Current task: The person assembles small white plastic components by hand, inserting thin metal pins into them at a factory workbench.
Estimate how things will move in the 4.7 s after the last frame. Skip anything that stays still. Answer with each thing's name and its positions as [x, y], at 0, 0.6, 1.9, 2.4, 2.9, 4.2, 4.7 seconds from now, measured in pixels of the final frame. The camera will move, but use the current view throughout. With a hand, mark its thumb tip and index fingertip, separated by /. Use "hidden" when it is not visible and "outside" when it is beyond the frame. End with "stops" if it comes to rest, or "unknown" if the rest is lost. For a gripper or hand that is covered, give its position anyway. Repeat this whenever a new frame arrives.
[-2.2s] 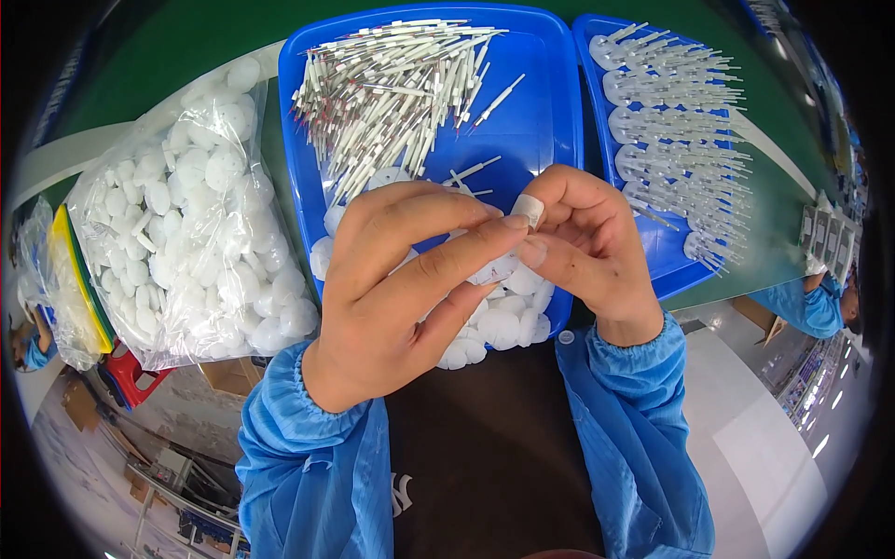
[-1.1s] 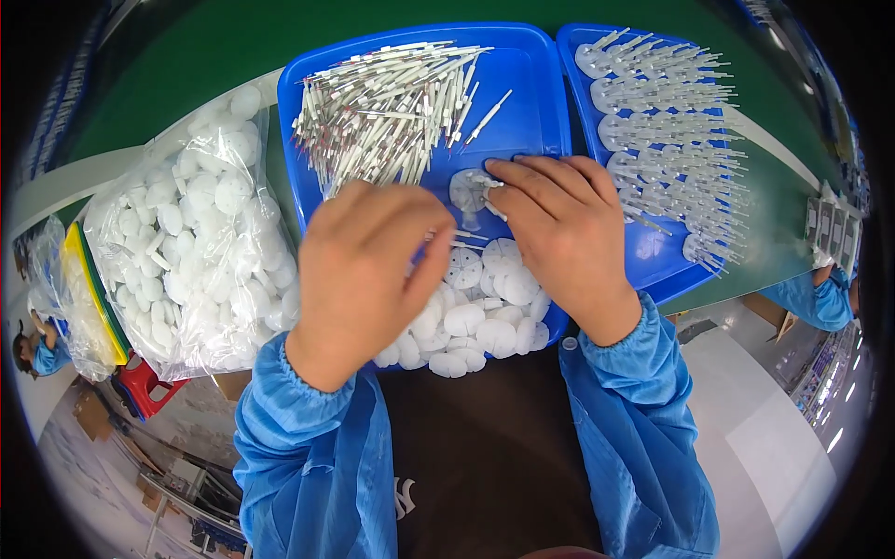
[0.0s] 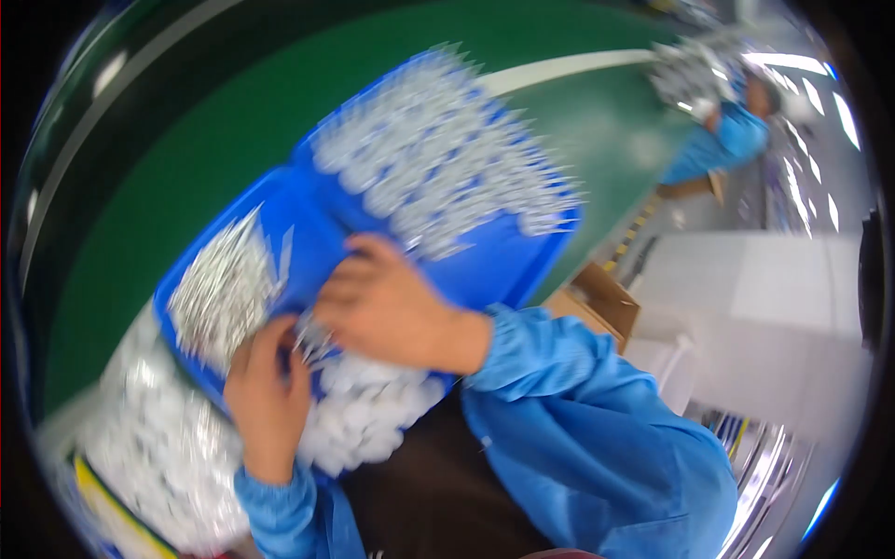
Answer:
white plastic disc with pins: [313, 340] [378, 318] hidden hidden hidden hidden hidden
white perforated plastic disc: hidden hidden [309, 366] [287, 361] [288, 356] [316, 383] [260, 384]
thin white metal-tipped pin: hidden hidden [351, 353] [340, 352] [324, 343] hidden [297, 405]
left hand: [292, 354]/[290, 335] [274, 362]/[267, 322] [312, 377]/[296, 356] [299, 377]/[274, 339] [294, 376]/[272, 337] [332, 394]/[301, 365] [270, 390]/[250, 363]
right hand: [341, 329]/[338, 321] [416, 324]/[419, 316] [349, 368]/[332, 354] [325, 367]/[329, 341] [316, 360]/[314, 338] [329, 380]/[317, 355] [336, 349]/[316, 343]

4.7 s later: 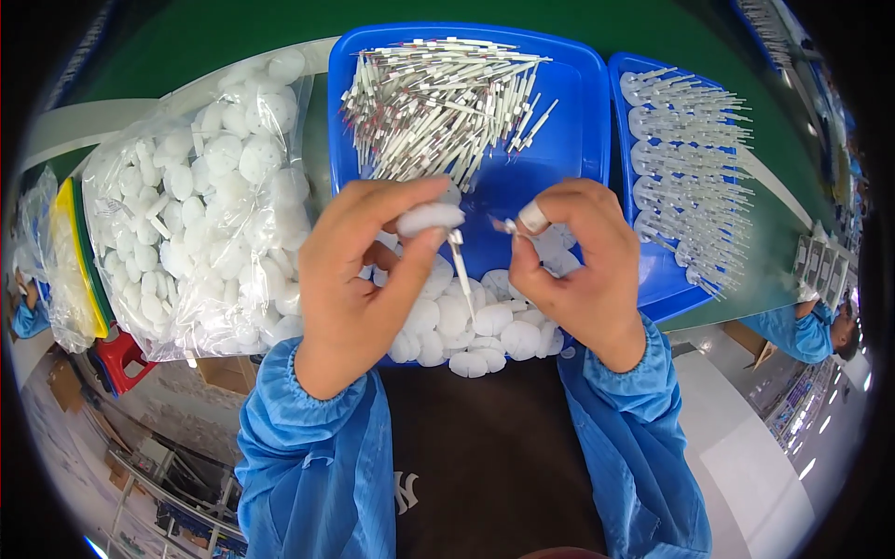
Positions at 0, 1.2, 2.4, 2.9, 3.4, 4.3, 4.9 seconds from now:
white perforated plastic disc: [429, 218] [482, 230] [539, 280] [531, 277] [533, 271] [469, 262] [469, 224]
thin white metal-tipped pin: [461, 271] hidden hidden hidden hidden [488, 299] [481, 285]
thin white metal-tipped pin: [509, 226] [511, 219] hidden hidden hidden hidden [509, 282]
thin white metal-tipped pin: hidden hidden [539, 123] [539, 123] [539, 123] [538, 122] [528, 251]
left hand: [432, 232]/[440, 188] [475, 246]/[487, 205] [508, 298]/[553, 259] [500, 292]/[543, 252] [506, 293]/[547, 249] [477, 289]/[500, 243] [465, 245]/[481, 194]
right hand: [520, 241]/[524, 223] [506, 225]/[522, 222] [555, 288]/[562, 248] [541, 281]/[553, 246] [543, 296]/[556, 241] [558, 167]/[558, 153] [521, 256]/[528, 240]

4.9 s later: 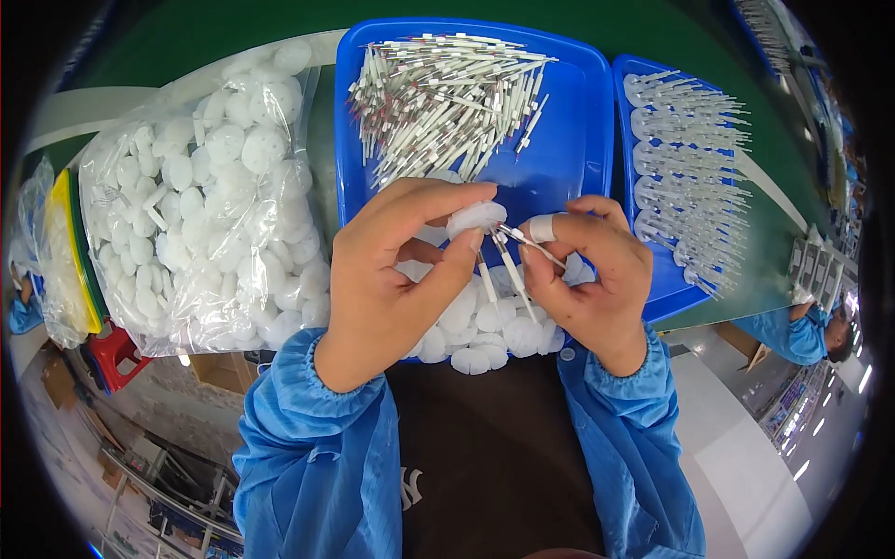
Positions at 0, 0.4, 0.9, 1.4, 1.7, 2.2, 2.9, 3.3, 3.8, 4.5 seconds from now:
white perforated plastic disc: [475, 218] [502, 212] [513, 229] [515, 260] [533, 269] [500, 267] [491, 222] [495, 219] [492, 216] [509, 246]
thin white metal-tipped pin: [534, 246] [530, 222] [534, 220] hidden hidden hidden [536, 276] hidden hidden hidden
thin white metal-tipped pin: hidden hidden hidden hidden hidden hidden [548, 255] [529, 237] [519, 217] hidden
left hand: [471, 239]/[489, 188] [474, 229]/[504, 183] [501, 258]/[511, 201] [502, 276]/[533, 222] [508, 287]/[548, 239] [503, 309]/[519, 259] [472, 243]/[502, 196] [477, 241]/[504, 196] [472, 243]/[498, 196] [498, 272]/[525, 211]
right hand: [525, 252]/[533, 235] [529, 249]/[537, 228] [537, 230]/[554, 219] [532, 265]/[546, 221] [536, 279]/[552, 227] [556, 192]/[554, 179] [533, 261]/[544, 240] [537, 256]/[548, 238] [524, 230]/[544, 220] [529, 265]/[542, 220]

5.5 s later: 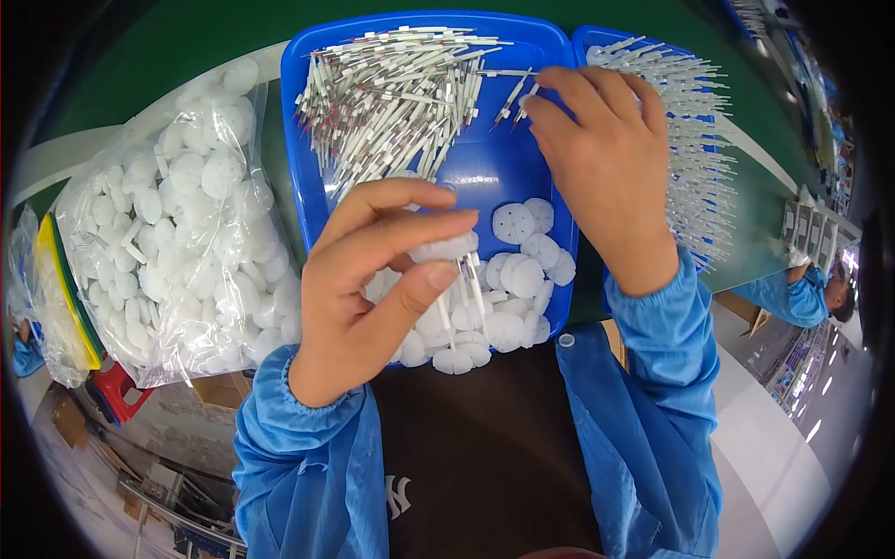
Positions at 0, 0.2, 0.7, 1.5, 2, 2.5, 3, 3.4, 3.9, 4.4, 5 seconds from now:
white perforated plastic disc: [443, 246] [426, 223] [463, 213] [457, 211] [456, 234] [477, 249] [491, 251] [482, 177] [489, 196] [644, 264] [668, 257]
thin white metal-tipped pin: [475, 286] [463, 278] [512, 269] hidden hidden hidden hidden hidden hidden hidden hidden
thin white metal-tipped pin: [527, 102] [504, 124] [524, 240] [495, 205] [498, 230] hidden hidden hidden hidden hidden hidden
left hand: [454, 276]/[466, 216] [416, 240]/[450, 197] [433, 243]/[456, 177] [441, 243]/[454, 192] [471, 270]/[464, 188] [478, 274]/[503, 209] [474, 276]/[504, 211] [440, 217]/[478, 130] [460, 195]/[464, 184] [460, 228]/[489, 186] [463, 241]/[473, 219]
right hand: [551, 130]/[540, 110] [532, 125]/[522, 110] [511, 250]/[516, 229] [502, 227]/[519, 213] [512, 240]/[524, 212] [508, 259]/[515, 218] [510, 259]/[524, 233] [517, 200]/[515, 180] [512, 199]/[511, 184] [640, 284]/[655, 281] [603, 268]/[618, 272]

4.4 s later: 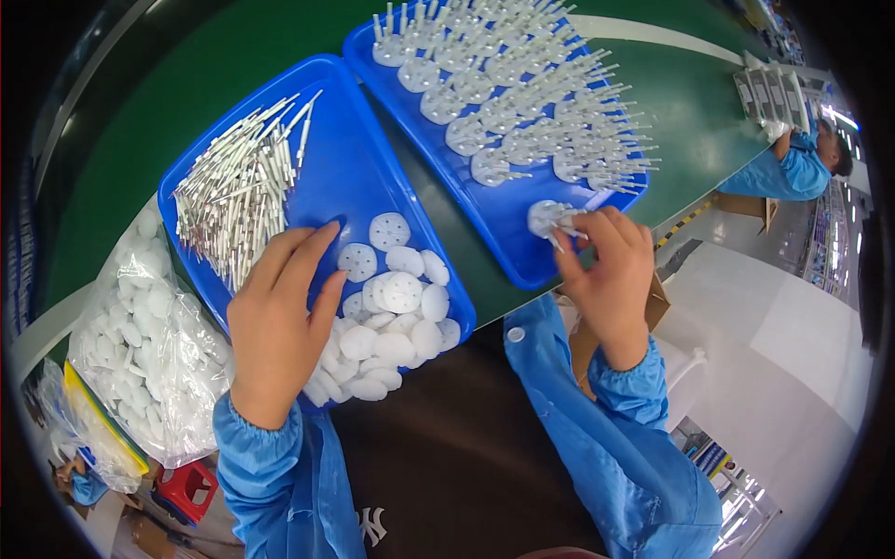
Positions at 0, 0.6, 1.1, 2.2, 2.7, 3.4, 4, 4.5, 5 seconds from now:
white perforated plastic disc: [550, 218] [584, 196] stops
white perforated plastic disc: [358, 261] [345, 263] [261, 272] [270, 249] [284, 256] [310, 268] [318, 280] [267, 270] [285, 260]
thin white metal-tipped pin: hidden hidden [316, 213] [324, 249] [300, 238] hidden hidden [301, 305] [331, 290]
thin white metal-tipped pin: hidden hidden hidden [290, 124] [290, 124] [290, 124] [290, 124] [311, 152] [333, 261]
left hand: [325, 272]/[326, 228] [338, 281]/[330, 260] [263, 295]/[253, 264] [281, 269]/[261, 225] [300, 282]/[274, 230] [325, 290]/[291, 243] [313, 298]/[294, 254] [279, 289]/[261, 249] [294, 277]/[281, 234]
right hand: [556, 241]/[570, 231] [477, 249]/[490, 246] [332, 226]/[316, 219] [323, 262]/[318, 241] [334, 251]/[305, 235] [330, 280]/[314, 225] [330, 267]/[325, 241] [339, 134]/[320, 128] [353, 271]/[331, 257]

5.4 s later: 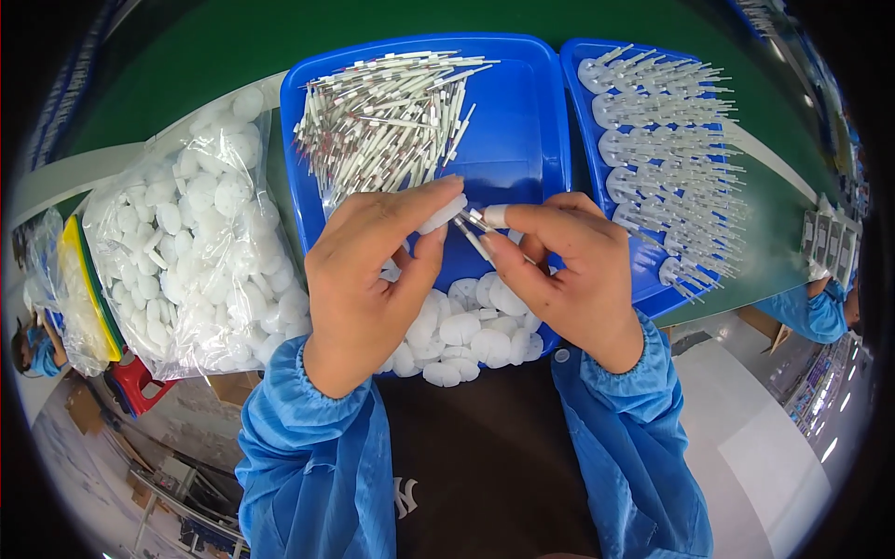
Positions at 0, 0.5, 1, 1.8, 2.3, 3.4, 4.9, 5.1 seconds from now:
white perforated plastic disc: [442, 214] [442, 225] [461, 248] [476, 265] [415, 254] [420, 207] [467, 266] [457, 258]
thin white metal-tipped pin: [482, 222] [468, 212] hidden hidden hidden hidden hidden hidden
left hand: [434, 232]/[456, 187] [442, 253]/[446, 198] [460, 267]/[471, 210] [466, 270]/[481, 218] [424, 270]/[424, 210] [416, 230]/[429, 181] [456, 285]/[475, 229] [450, 282]/[469, 226]
right hand: [488, 247]/[495, 227] [474, 232]/[486, 224] [478, 256]/[485, 205] [481, 262]/[491, 223] [509, 195]/[492, 171] [486, 246]/[489, 220] [487, 255]/[489, 225] [478, 259]/[483, 231]

